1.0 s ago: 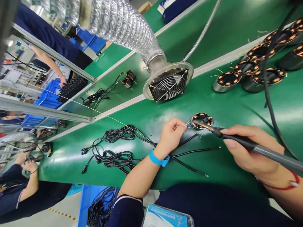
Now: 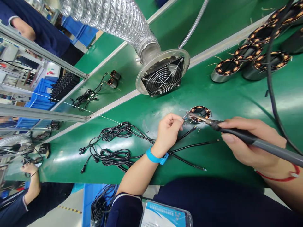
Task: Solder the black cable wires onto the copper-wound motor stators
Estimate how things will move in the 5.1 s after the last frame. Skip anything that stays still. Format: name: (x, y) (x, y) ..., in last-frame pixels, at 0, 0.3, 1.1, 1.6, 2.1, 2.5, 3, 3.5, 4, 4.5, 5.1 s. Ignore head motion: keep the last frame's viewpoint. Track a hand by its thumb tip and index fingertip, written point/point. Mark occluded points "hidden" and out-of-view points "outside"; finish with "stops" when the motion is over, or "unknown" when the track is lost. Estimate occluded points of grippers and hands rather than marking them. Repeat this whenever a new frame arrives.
soldering iron: (249, 137) (248, 139) (209, 124) (209, 122) (265, 149) (263, 151) (261, 152) (259, 149) (248, 145) (228, 129) (215, 125)
copper-wound motor stator: (200, 115) (200, 115) (195, 115) (196, 116) (200, 115) (200, 115) (200, 115) (200, 115) (200, 115) (197, 116) (193, 116)
thin silver solder wire: (109, 119) (109, 119) (108, 117) (110, 111) (109, 116) (113, 119) (115, 121) (117, 122) (115, 122) (114, 118) (114, 118)
left hand: (183, 119)/(180, 123) (183, 119)/(180, 123) (184, 116)/(178, 121) (185, 121)/(184, 124) (188, 126)/(184, 128) (188, 126)/(184, 127) (187, 126)/(184, 127) (188, 125)/(183, 127) (188, 124)/(183, 126) (188, 118)/(180, 124) (190, 119)/(185, 125)
right hand: (218, 130)/(214, 129) (216, 130)/(212, 127) (192, 118)/(187, 105) (193, 117)/(187, 104) (231, 136)/(229, 133) (230, 140)/(225, 142) (228, 142)/(223, 143) (227, 140)/(225, 136) (217, 135)/(216, 129) (200, 119)/(192, 106) (190, 118)/(184, 105)

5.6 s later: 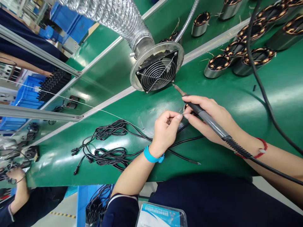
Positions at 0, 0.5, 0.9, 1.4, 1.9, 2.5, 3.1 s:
soldering iron: (207, 118) (207, 118) (211, 118) (238, 117) (242, 128) (229, 121) (215, 112)
thin silver solder wire: (108, 113) (113, 107) (112, 107) (106, 120) (110, 117) (109, 117) (99, 112)
left hand: (183, 112)/(180, 120) (185, 117)/(184, 119) (186, 119)/(186, 122) (179, 114)/(179, 119) (178, 114)/(178, 118) (179, 114)/(178, 117) (176, 114)/(175, 115)
right hand: (187, 112)/(180, 100) (186, 113)/(178, 102) (189, 113)/(181, 102) (207, 114)/(203, 104) (215, 123)/(208, 123) (204, 117)/(198, 105) (196, 109)/(187, 93)

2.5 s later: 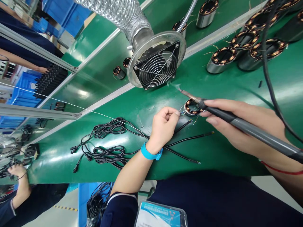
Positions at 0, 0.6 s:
soldering iron: (234, 120) (219, 110)
thin silver solder wire: (105, 116) (95, 110)
right hand: (206, 116)/(201, 102) (197, 106)/(189, 90)

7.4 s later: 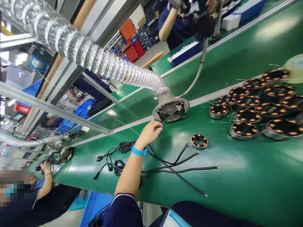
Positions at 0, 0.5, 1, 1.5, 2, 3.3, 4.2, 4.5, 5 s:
soldering iron: hidden (240, 146) (204, 148) (201, 149) (203, 148) (220, 153) (228, 173) (230, 170) (211, 148)
coiled black power cable: (127, 147) (127, 147) (131, 145) (131, 144) (132, 144) (135, 144) (139, 144) stops
thin silver solder wire: (124, 124) (134, 127) (137, 128) (136, 131) (140, 128) (139, 131) (143, 133) stops
left hand: (161, 127)/(164, 127) (170, 139)/(172, 141) (185, 152)/(187, 154) (187, 150)/(188, 147) (189, 150)/(191, 149) (182, 145)/(185, 147) stops

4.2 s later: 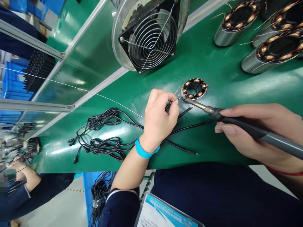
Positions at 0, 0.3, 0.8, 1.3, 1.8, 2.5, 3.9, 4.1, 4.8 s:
soldering iron: (256, 131) (259, 126) (230, 96) (203, 99) (210, 99) (224, 84) hidden hidden (201, 107)
copper-wound motor stator: (195, 89) (195, 89) (194, 89) (189, 93) (191, 96) (154, 91) (138, 88) stops
copper-wound motor stator: (273, 52) (273, 52) (273, 52) (273, 52) (273, 52) (273, 52) hidden hidden (185, 103)
thin silver solder wire: (107, 98) (106, 98) (102, 96) (69, 99) stops
left hand: (170, 101)/(176, 104) (171, 101)/(176, 105) (171, 100)/(176, 104) (174, 101)/(170, 103) (183, 92)/(178, 101) (128, 83)/(138, 84) (168, 124)/(168, 123) (174, 130)/(176, 130) (169, 96)/(169, 104)
right hand: (215, 121)/(214, 117) (215, 123)/(215, 112) (200, 91)/(188, 74) (186, 98)/(176, 82) (188, 97)/(179, 82) (200, 85)/(195, 68) unknown

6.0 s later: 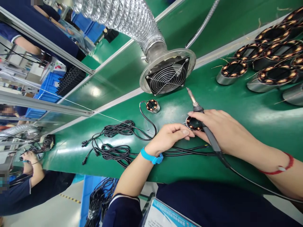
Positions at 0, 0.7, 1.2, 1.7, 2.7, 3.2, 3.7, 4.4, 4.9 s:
soldering iron: (206, 129) (237, 131) (242, 127) (233, 132) (247, 127) hidden hidden (241, 133) (226, 127)
copper-wound motor stator: (195, 124) (200, 118) (200, 118) (200, 118) (200, 118) (200, 118) (200, 118) (200, 118) (197, 118)
left hand: (193, 130)/(191, 137) (191, 138)/(183, 138) (194, 135)/(188, 134) (201, 129)/(192, 142) (183, 119)/(180, 121) (182, 116)/(182, 120) (182, 116)/(181, 119) (182, 115)/(182, 119) (180, 117)/(180, 119)
right hand: (193, 127)/(187, 117) (208, 127)/(208, 111) (207, 124)/(204, 109) (201, 129)/(200, 110) (221, 121)/(215, 110) unknown

